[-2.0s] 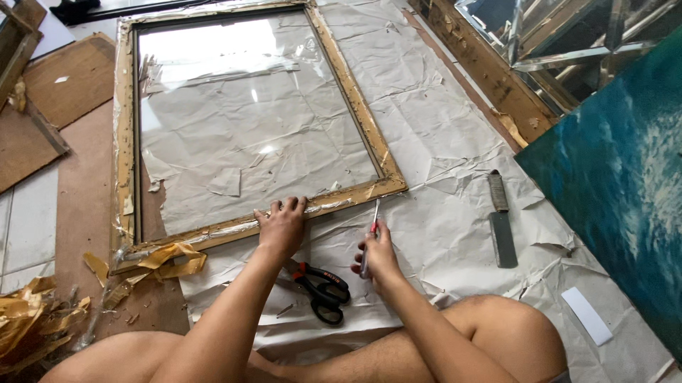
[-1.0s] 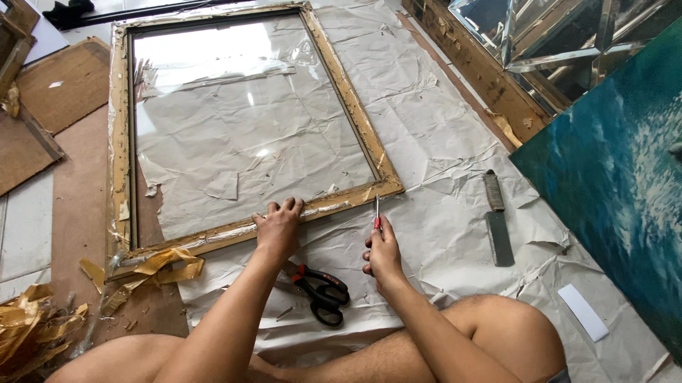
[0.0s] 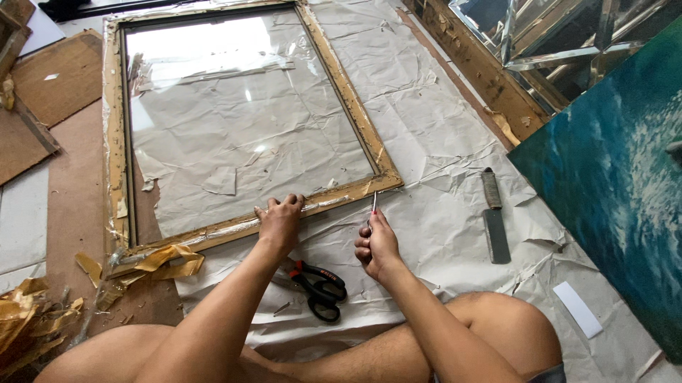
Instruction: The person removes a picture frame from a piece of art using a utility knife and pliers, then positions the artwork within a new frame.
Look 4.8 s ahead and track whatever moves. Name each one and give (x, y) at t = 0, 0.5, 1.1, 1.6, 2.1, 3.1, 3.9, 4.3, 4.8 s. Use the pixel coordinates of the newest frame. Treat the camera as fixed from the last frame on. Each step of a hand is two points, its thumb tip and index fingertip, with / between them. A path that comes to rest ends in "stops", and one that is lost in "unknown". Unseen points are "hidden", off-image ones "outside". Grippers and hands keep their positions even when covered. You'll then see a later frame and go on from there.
wooden picture frame with glass: (240, 116) (232, 120) (233, 118) (229, 120) (230, 124) (227, 135) (229, 127) stops
screwdriver with red and clear handle: (373, 218) (377, 218) (374, 213) (374, 214) (378, 210) (408, 255) stops
pliers with black and orange handles: (307, 276) (307, 276) (307, 276) (307, 276) (307, 276) (332, 267) (395, 204) (382, 217) (339, 301)
left hand: (286, 225)/(302, 201) (286, 224)/(302, 201) (321, 219)/(319, 188) (318, 219)/(319, 195) (316, 221)/(318, 199) (292, 228)/(285, 206) (287, 242)/(280, 207) (289, 246)/(280, 208) (275, 230)/(284, 221)
right hand: (373, 215)/(373, 206) (374, 214)/(376, 207) (370, 215)/(378, 205) (377, 208)/(370, 202) (384, 199)/(375, 207) (332, 239)/(340, 256) (391, 214)/(401, 208) (380, 201)/(376, 218) (336, 273)/(344, 268)

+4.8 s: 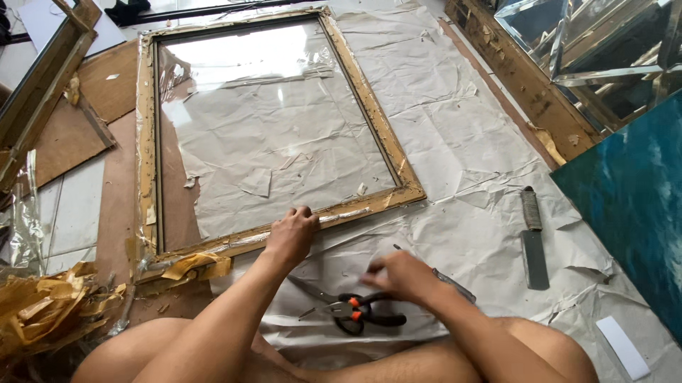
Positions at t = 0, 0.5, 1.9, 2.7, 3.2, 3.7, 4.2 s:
screwdriver with red and clear handle: (445, 281) (417, 220) (399, 211) (393, 219) (378, 238) (361, 236) (358, 230)
left hand: (305, 233)/(314, 225) (306, 232)/(306, 207) (311, 231)/(311, 219) stops
right hand: (363, 282)/(371, 277) (423, 231)/(413, 218) (404, 213)/(399, 212) (391, 224)/(397, 230) (379, 226)/(376, 244) (369, 237)/(369, 232) (364, 240)/(365, 232)

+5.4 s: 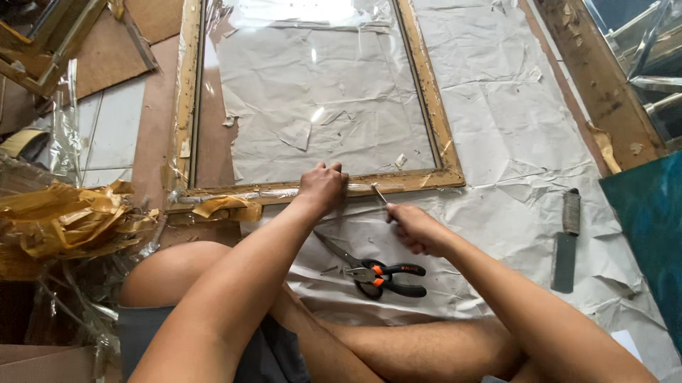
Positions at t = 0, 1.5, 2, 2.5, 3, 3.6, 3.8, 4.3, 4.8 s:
screwdriver with red and clear handle: (387, 205) (410, 243) stops
pliers with black and orange handles: (385, 277) (369, 273) (433, 182) (417, 201) (419, 198) (419, 195) (423, 203) (395, 194) (396, 199)
left hand: (343, 192)/(343, 185) (373, 207)/(376, 193) (374, 222)/(382, 190) (374, 221)/(380, 191) (374, 221)/(381, 191) (375, 222)/(380, 192) (376, 222)/(380, 191) (354, 233)/(366, 201) (353, 237)/(357, 213)
right hand: (386, 208)/(386, 223) (377, 275)/(383, 286) (430, 196)/(437, 194) (416, 212)/(428, 213) (422, 210)/(434, 205) (414, 206)/(422, 214) (415, 197)/(411, 206) (394, 208)/(406, 202) (398, 214)/(409, 211)

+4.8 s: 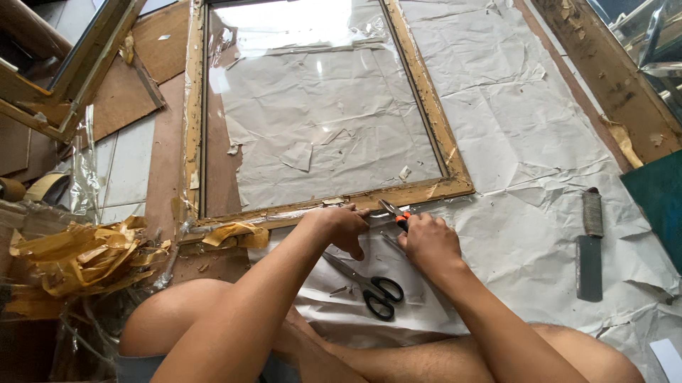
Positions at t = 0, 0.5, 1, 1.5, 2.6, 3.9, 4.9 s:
wooden picture frame with glass: (313, 100) (314, 100) (314, 98) (313, 99) (360, 97) (361, 102) (350, 102)
screwdriver with red and clear handle: (392, 244) (392, 244) (392, 244) (392, 244) (392, 244) (405, 270) (419, 209)
pliers with black and orange handles: (402, 218) (406, 230) (406, 269) (466, 253) stops
left hand: (359, 262)/(363, 236) (359, 263)/(364, 236) (357, 233)/(367, 219) (315, 217)/(328, 194) (352, 220)/(352, 203) (356, 225)/(358, 202) (380, 216)/(373, 193)
right hand: (405, 235)/(416, 230) (394, 223)/(398, 237) (407, 281)/(412, 277) (426, 205)/(430, 203) (429, 214)/(434, 209) (416, 286)/(407, 277) (429, 226)/(420, 208)

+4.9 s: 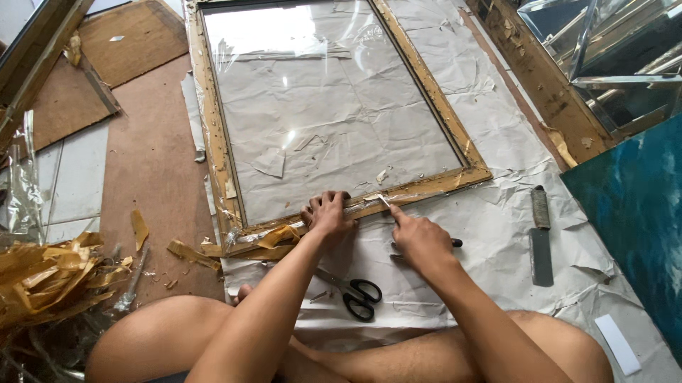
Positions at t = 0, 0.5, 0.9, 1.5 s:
right hand: (403, 226)/(393, 210) (391, 238)/(385, 214) (385, 228)/(385, 211) (386, 230)/(377, 213)

